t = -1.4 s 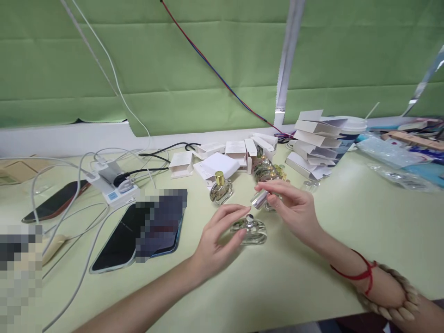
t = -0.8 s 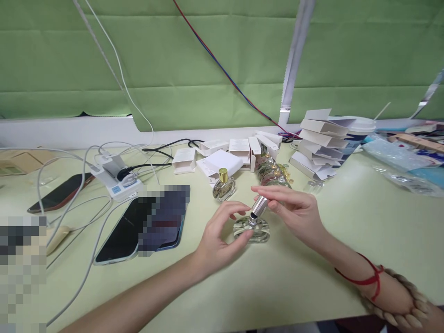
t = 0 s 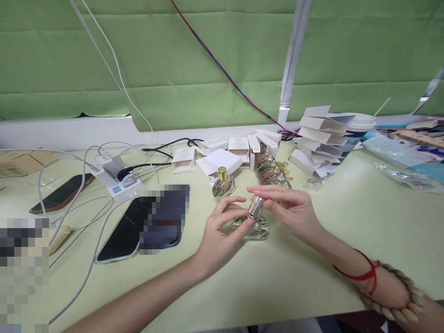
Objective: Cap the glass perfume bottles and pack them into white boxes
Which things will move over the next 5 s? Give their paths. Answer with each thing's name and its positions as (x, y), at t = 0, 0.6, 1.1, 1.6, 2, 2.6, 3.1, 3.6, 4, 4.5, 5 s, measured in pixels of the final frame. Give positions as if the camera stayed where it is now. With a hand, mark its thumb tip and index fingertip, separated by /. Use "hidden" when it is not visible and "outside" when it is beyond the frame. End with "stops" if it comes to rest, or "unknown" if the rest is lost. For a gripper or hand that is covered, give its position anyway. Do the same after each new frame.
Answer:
clear glass perfume bottle: (253, 228) (248, 227) (240, 209) (224, 191) (222, 188) stops
silver bottle cap: (255, 207) hidden hidden (220, 174) stops
clear glass perfume bottle: (283, 194) (283, 194) (283, 194) (277, 188) (279, 195) (271, 204) (259, 221) (262, 223) stops
small silver spray nozzle: hidden hidden hidden hidden hidden hidden hidden hidden hidden (285, 169) (270, 206)
left hand: (251, 221)/(255, 217) (261, 232)/(257, 215) (246, 217)/(240, 201) (223, 198)/(210, 182) (218, 196)/(203, 176) (251, 225)/(246, 198) (268, 228)/(254, 223) (265, 233)/(254, 224) stops
right hand: (262, 203)/(255, 195) (252, 222)/(244, 215) (251, 216)/(236, 197) (268, 190)/(272, 168) (276, 181)/(286, 181) (264, 204)/(264, 195) (294, 166)/(288, 172) (287, 183)/(285, 183) (288, 184)/(286, 185) (290, 174)/(285, 169) (273, 212)/(264, 207)

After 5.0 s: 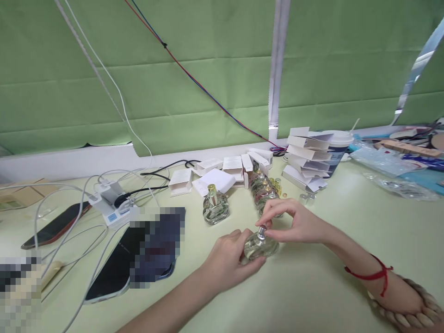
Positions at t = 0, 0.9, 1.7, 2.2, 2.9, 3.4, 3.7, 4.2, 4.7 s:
left hand: (261, 259)/(254, 248) (261, 259)/(254, 247) (262, 259)/(256, 243) (262, 259)/(257, 238) (263, 259)/(256, 244) (261, 259)/(255, 240) (259, 257)/(252, 243) (259, 253)/(252, 233) (254, 245)/(251, 230)
right hand: (266, 234)/(257, 229) (261, 244)/(247, 221) (261, 245)/(253, 236) (267, 240)/(250, 233) (268, 246)/(263, 236) (267, 244)/(272, 240) (274, 219)/(268, 212) (296, 193)/(294, 191) (301, 201)/(294, 194)

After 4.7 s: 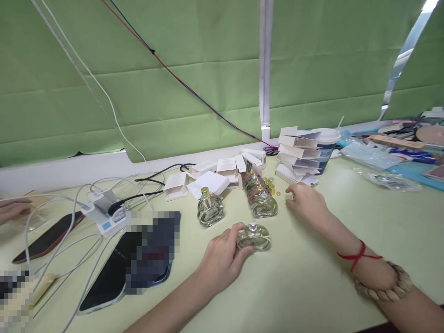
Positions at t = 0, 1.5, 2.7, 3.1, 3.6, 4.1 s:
clear glass perfume bottle: (253, 239) (254, 240) (254, 240) (253, 240) (252, 237) (234, 221)
silver bottle cap: hidden (263, 197) (256, 211) (254, 215) (241, 210) (232, 207)
left hand: (248, 245)/(245, 230) (245, 253)/(249, 224) (256, 231)/(257, 223) (256, 231)/(254, 221) (263, 242)/(259, 221) (237, 224)/(232, 211)
right hand: (293, 199)/(287, 193) (268, 188)/(262, 188) (259, 203)/(253, 202) (256, 208)/(251, 206) (249, 229)/(251, 227) (254, 208)/(249, 204)

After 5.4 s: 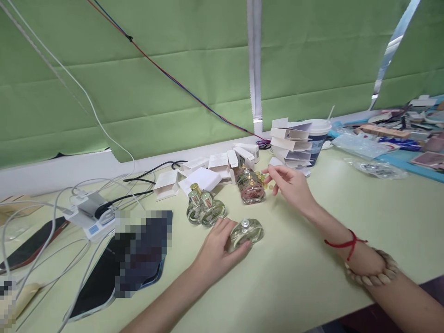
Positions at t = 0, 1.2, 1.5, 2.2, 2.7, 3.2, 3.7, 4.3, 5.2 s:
small silver spray nozzle: hidden hidden hidden hidden (258, 179) (241, 217) stops
left hand: (246, 241)/(241, 237) (243, 241)/(242, 221) (243, 240)/(241, 221) (242, 241)/(241, 221) (243, 241)/(242, 222) (244, 242)/(243, 223) (244, 241)/(243, 222) (245, 242)/(243, 224) (243, 241)/(243, 221)
right hand: (268, 171)/(261, 176) (268, 195)/(263, 192) (269, 194)/(265, 192) (269, 196)/(265, 195) (259, 184)/(258, 182) (244, 223)/(241, 217) (245, 228)/(242, 215) (245, 230)/(232, 207) (244, 228)/(236, 219)

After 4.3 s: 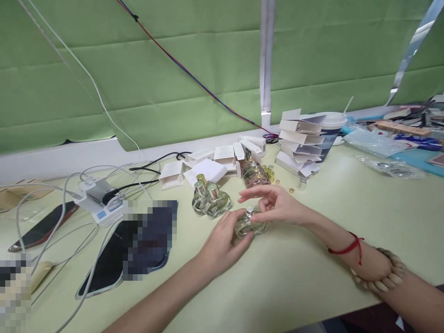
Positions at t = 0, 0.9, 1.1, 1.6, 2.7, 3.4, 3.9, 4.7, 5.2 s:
silver bottle cap: (302, 183) (302, 183) (302, 183) (302, 183) (302, 183) hidden hidden (252, 201) (249, 205)
left hand: (250, 233)/(248, 216) (248, 232)/(248, 212) (248, 231)/(248, 213) (246, 232)/(244, 214) (246, 231)/(248, 212) (245, 232)/(245, 214) (245, 235)/(246, 214) (247, 235)/(249, 213) (246, 233)/(244, 208)
right hand: (252, 221)/(239, 198) (251, 220)/(243, 210) (255, 208)/(245, 196) (286, 174)/(291, 189) (248, 219)/(240, 209) (274, 167)/(270, 166) (287, 184)/(290, 172) (251, 198)/(242, 194) (250, 203)/(236, 197)

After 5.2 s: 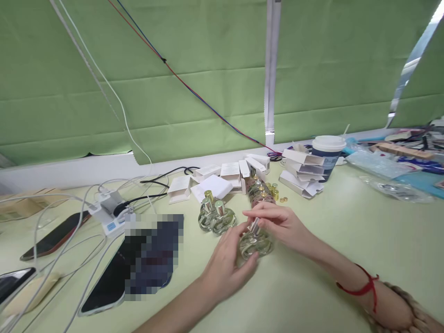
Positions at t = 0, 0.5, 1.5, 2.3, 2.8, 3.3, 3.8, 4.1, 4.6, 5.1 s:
clear glass perfume bottle: (256, 243) (254, 245) (231, 229) (227, 223) stops
silver bottle cap: (256, 225) (244, 221) (227, 215) (223, 209) stops
pink glass perfume bottle: (262, 199) (262, 199) (262, 205) (251, 232) (250, 235) (261, 246) stops
small gold spray nozzle: hidden hidden hidden hidden hidden (258, 216) (259, 227) stops
left hand: (252, 253)/(250, 226) (251, 248)/(252, 231) (233, 246)/(241, 242) (246, 241)/(247, 230) (242, 240)/(245, 219) (253, 254)/(255, 225) stops
right hand: (256, 222)/(243, 215) (246, 237)/(237, 228) (259, 207)/(263, 195) (260, 229)/(256, 222) (278, 202)/(278, 203) (262, 218)/(254, 211) (261, 235)/(255, 226) (262, 234)/(254, 226) (264, 226)/(251, 214) (277, 203)/(271, 193)

